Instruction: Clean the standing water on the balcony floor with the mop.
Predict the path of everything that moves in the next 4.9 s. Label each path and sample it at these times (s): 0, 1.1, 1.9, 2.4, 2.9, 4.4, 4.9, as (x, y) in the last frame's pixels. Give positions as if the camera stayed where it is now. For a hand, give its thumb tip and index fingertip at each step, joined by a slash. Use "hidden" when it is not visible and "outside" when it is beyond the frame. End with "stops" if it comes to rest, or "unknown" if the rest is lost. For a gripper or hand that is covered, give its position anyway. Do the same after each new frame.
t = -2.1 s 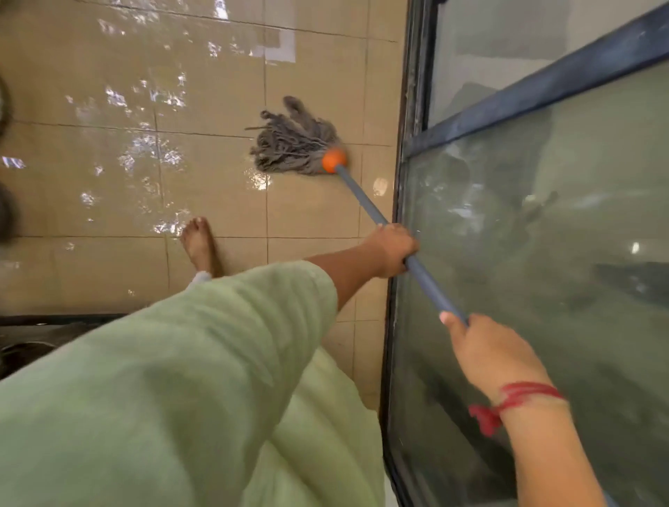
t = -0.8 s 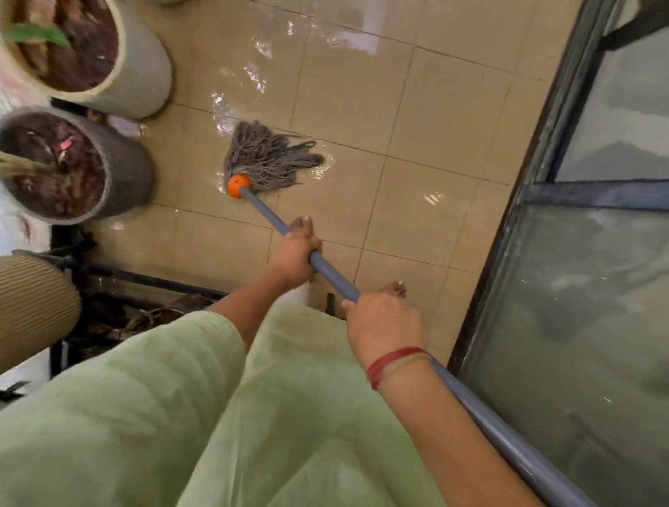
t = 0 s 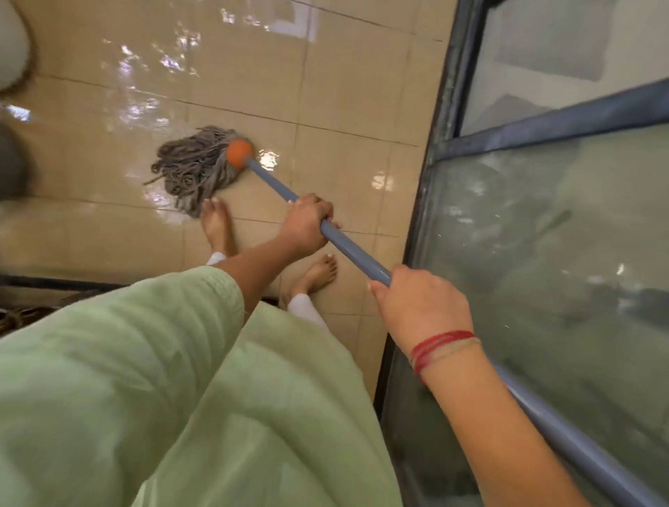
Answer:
string mop with grey-blue handle and orange hub: (285, 193) (423, 247) (458, 198) (385, 221) (309, 245) outside (27, 155)
left hand: (336, 226)/(324, 227) (418, 298)/(423, 290) (453, 262)/(458, 233) unknown
right hand: (368, 273)/(387, 277) (474, 353)/(474, 376) (484, 303)/(479, 323) unknown

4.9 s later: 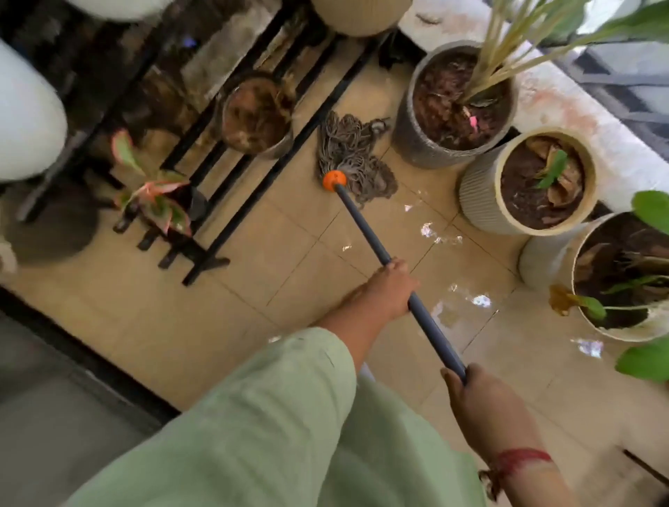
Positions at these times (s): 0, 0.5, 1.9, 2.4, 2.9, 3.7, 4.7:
string mop with grey-blue handle and orange hub: (382, 254) (256, 385) (393, 224) (267, 300) (372, 189) (301, 272) (448, 145)
left hand: (407, 298)/(411, 284) (310, 402)/(310, 386) (433, 251)/(437, 240) (321, 307)/(316, 300) (413, 215)/(410, 207) (352, 301)/(355, 290) (479, 185)/(484, 174)
right hand: (446, 359)/(461, 380) (335, 478)/(353, 485) (493, 302)/(514, 312) (354, 350)/(375, 320) (476, 231)/(493, 242) (397, 349)/(416, 355) (554, 212)/(579, 232)

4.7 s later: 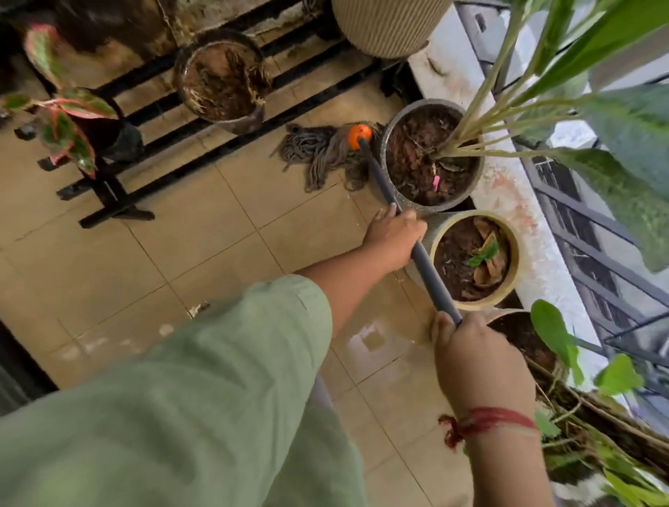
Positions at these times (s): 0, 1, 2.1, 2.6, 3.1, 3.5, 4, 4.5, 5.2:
string mop with grey-blue handle and orange hub: (389, 197) (355, 196) (409, 324) (214, 337) (29, 406) outside outside outside outside
left hand: (407, 244)/(416, 236) (359, 237)/(371, 232) (421, 380)/(427, 372) (279, 378)/(281, 359) (123, 414)/(124, 396) (59, 408)/(72, 389) outside outside (14, 458)/(33, 447)
right hand: (443, 303)/(458, 329) (388, 299)/(394, 321) (453, 475)/outside (263, 461)/(287, 487) (40, 495)/(74, 494) outside outside outside outside

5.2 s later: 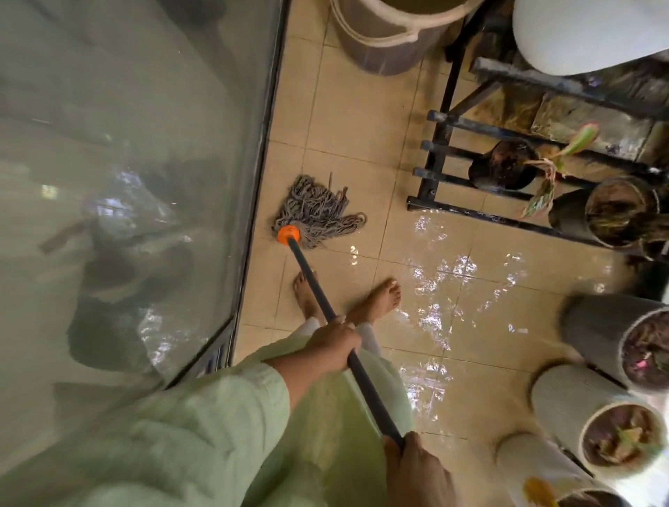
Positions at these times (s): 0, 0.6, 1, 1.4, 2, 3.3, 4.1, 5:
string mop with grey-blue handle and orange hub: (326, 308) (328, 143) (381, 288) (385, 292) (386, 240) (405, 252) (418, 237) (429, 301)
left hand: (345, 353)/(350, 351) (337, 197)/(342, 176) (383, 347)/(394, 334) (377, 343)/(392, 335) (382, 298)/(391, 284) (385, 301)/(397, 280) (386, 278)/(411, 246) (416, 346)/(425, 324)
right hand: (384, 422)/(400, 439) (353, 226)/(352, 246) (411, 424)/(401, 455) (393, 416)/(380, 445) (410, 348)/(396, 376) (413, 368)/(400, 398) (414, 336)/(404, 365) (453, 428)/(450, 465)

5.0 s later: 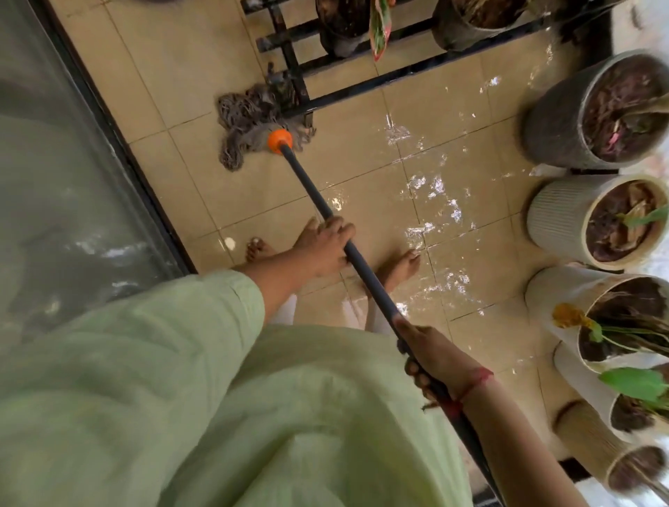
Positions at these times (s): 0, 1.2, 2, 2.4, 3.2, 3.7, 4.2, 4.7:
string mop with grey-blue handle and orange hub: (323, 207) (486, 180) (479, 178) (456, 166) (586, 185) (398, 272) (323, 362) (460, 253)
left hand: (350, 257)/(350, 230) (501, 211)/(502, 196) (486, 222)/(484, 206) (471, 189)/(459, 186) (571, 225)/(576, 219) (432, 296)/(427, 282) (374, 334)/(365, 339) (484, 250)/(483, 240)
right hand: (391, 316)/(402, 351) (621, 225)/(637, 242) (574, 271)/(577, 299) (564, 225)/(566, 241) (656, 289)/(643, 311) (498, 365)/(505, 369) (436, 407)/(455, 402) (615, 296)/(637, 294)

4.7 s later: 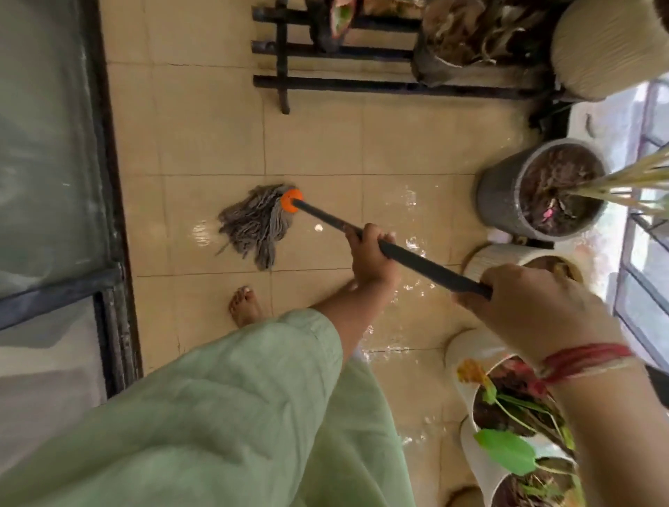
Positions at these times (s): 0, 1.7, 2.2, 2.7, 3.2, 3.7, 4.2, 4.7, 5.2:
string mop with grey-blue handle and orange hub: (343, 226) (351, 115) (519, 183) (518, 227) (514, 187) (446, 223) (433, 305) (438, 451) (352, 390)
left hand: (381, 247)/(384, 238) (385, 177)/(380, 176) (516, 240)/(511, 235) (486, 280)/(493, 276) (469, 228)/(486, 218) (398, 264)/(417, 255) (406, 340)/(410, 325) (403, 488)/(413, 474) (305, 443)/(320, 422)
right hand: (450, 282)/(475, 292) (418, 197)/(425, 215) (632, 272)/(634, 292) (529, 340)/(520, 365) (492, 280)/(479, 299) (417, 315)/(400, 332) (416, 422)/(405, 429) outside unknown

